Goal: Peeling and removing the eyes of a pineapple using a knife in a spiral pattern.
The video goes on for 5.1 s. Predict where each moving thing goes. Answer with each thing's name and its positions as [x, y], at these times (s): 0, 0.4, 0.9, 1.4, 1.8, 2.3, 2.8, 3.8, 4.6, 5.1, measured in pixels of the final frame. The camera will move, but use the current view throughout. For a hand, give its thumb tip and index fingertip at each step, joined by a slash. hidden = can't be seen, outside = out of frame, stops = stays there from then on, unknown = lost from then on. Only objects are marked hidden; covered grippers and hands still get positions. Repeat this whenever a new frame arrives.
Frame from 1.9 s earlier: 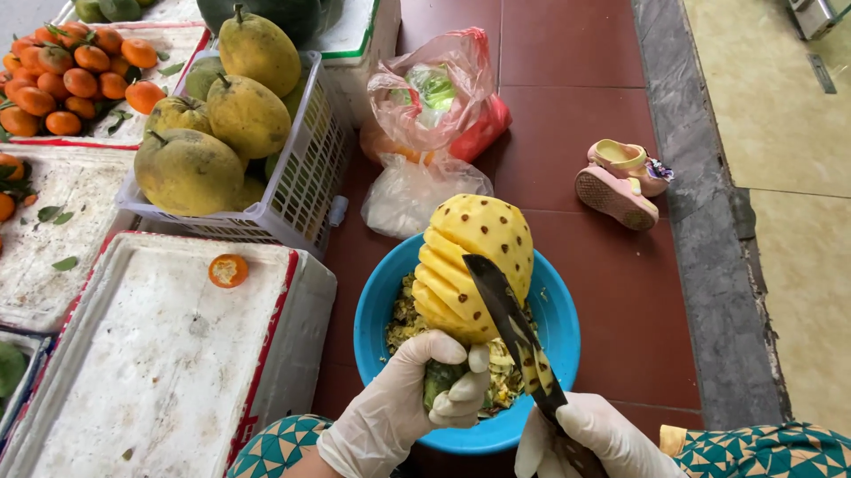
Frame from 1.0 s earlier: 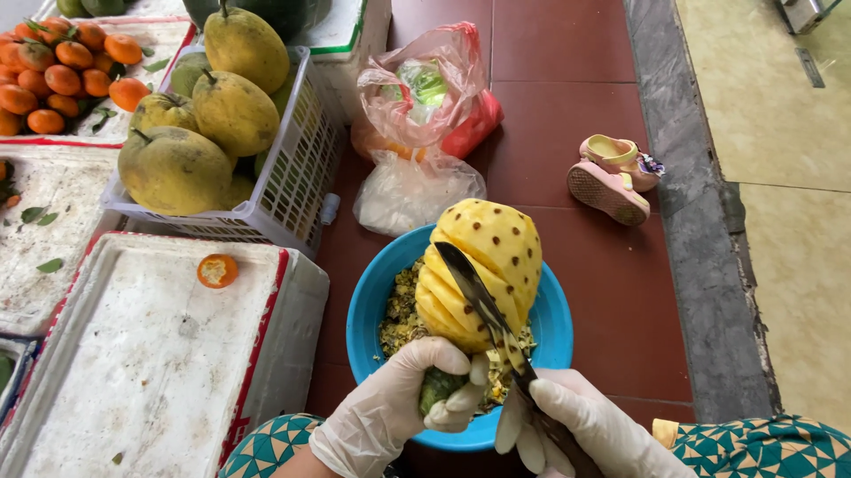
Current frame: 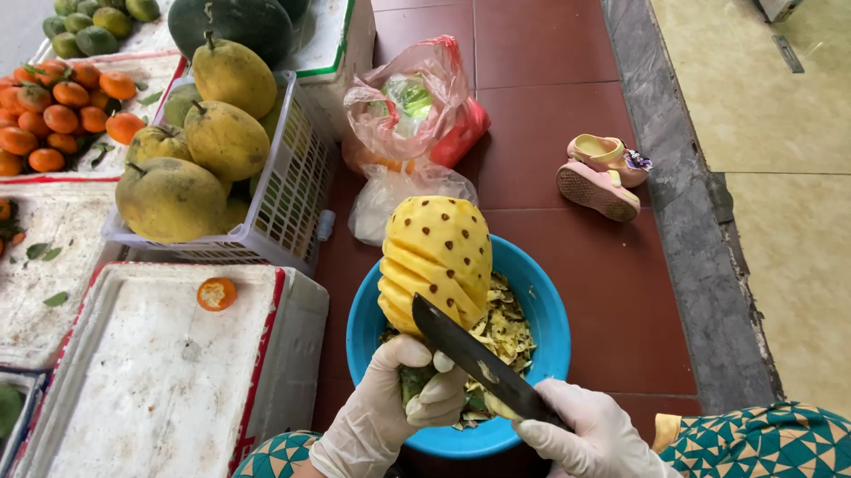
peeled yellow pineapple: [435, 270] [438, 273] [449, 283] [442, 282] [450, 288] [458, 292] [485, 309] [444, 269] [470, 272] [484, 275]
dark-bladed knife with wooden handle: [503, 381] [501, 379] [489, 366] [515, 364] [517, 359] [515, 361] [502, 350] [569, 375] [583, 376] [741, 344]
left hand: [427, 356]/[442, 365] [429, 363]/[443, 374] [437, 380]/[456, 393] [427, 376]/[444, 388] [423, 388]/[441, 401] [429, 390]/[446, 406] [457, 401]/[474, 420] [447, 352]/[464, 365] [470, 359]/[488, 373] [483, 370]/[496, 386]
right hand: [522, 423]/[536, 430] [525, 422]/[537, 429] [511, 410]/[514, 419] [557, 415]/[534, 457] [558, 414]/[517, 431] [555, 413]/[524, 433] [531, 389]/[502, 461] [565, 387]/[597, 388] [574, 363]/[568, 394] [734, 350]/[730, 348]

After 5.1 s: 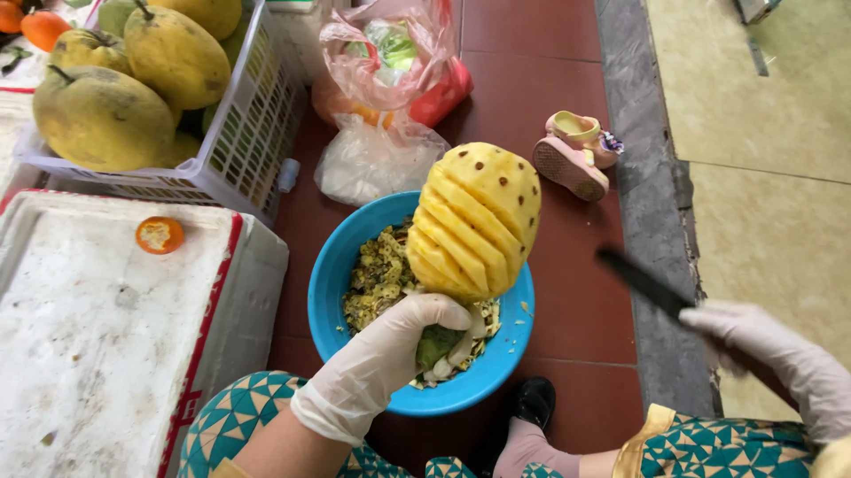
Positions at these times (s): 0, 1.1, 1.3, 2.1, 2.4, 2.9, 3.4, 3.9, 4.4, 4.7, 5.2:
peeled yellow pineapple: [473, 223] [521, 299] [507, 300] [415, 216] [411, 213] [411, 213] [434, 221] [419, 212] [423, 215] [427, 212] [445, 224]
dark-bladed knife with wooden handle: [686, 313] [566, 249] [585, 234] [473, 301] [463, 288] [458, 287] [466, 251] [501, 276] [499, 274] [497, 270] [525, 242]
left hand: [466, 319]/[477, 336] [482, 372]/[483, 332] [457, 307]/[484, 297] [374, 254]/[376, 226] [374, 253]/[375, 223] [382, 246]/[393, 216] [389, 240]/[408, 211] [386, 247]/[391, 220] [388, 246]/[390, 219] [390, 245]/[393, 218] [405, 242]/[416, 212]
right hand: [680, 318]/[676, 318] [567, 257]/[514, 241] [585, 266]/[529, 241] [481, 347]/[470, 344] [477, 336]/[460, 337] [458, 327]/[461, 345] [466, 291]/[449, 305] [523, 297]/[461, 327] [521, 295]/[444, 358] [520, 289]/[446, 351] [542, 255]/[461, 317]

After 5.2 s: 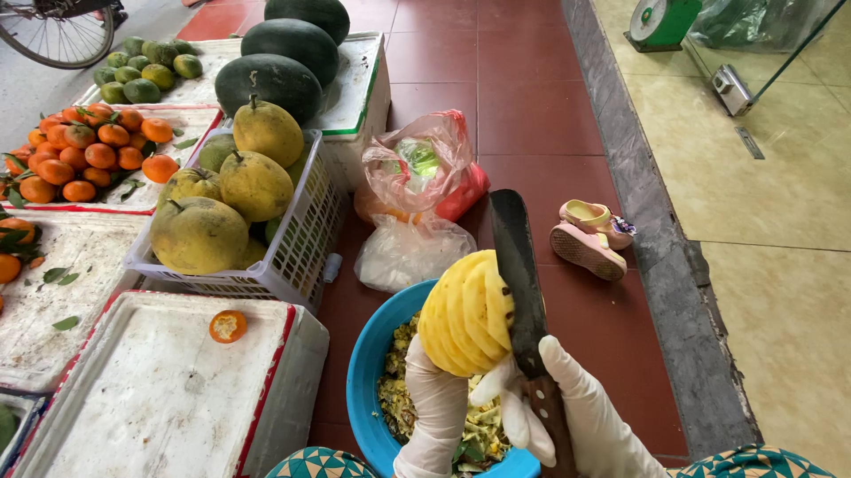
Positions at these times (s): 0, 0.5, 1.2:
peeled yellow pineapple: [468, 312] [458, 297] [465, 307]
dark-bladed knife with wooden handle: [529, 329] [524, 363] [525, 367]
left hand: [435, 328]/[443, 302] [453, 339]/[447, 322] [458, 388]/[449, 358]
right hand: [543, 340]/[482, 394] [544, 399]/[531, 411] [542, 402]/[545, 421]

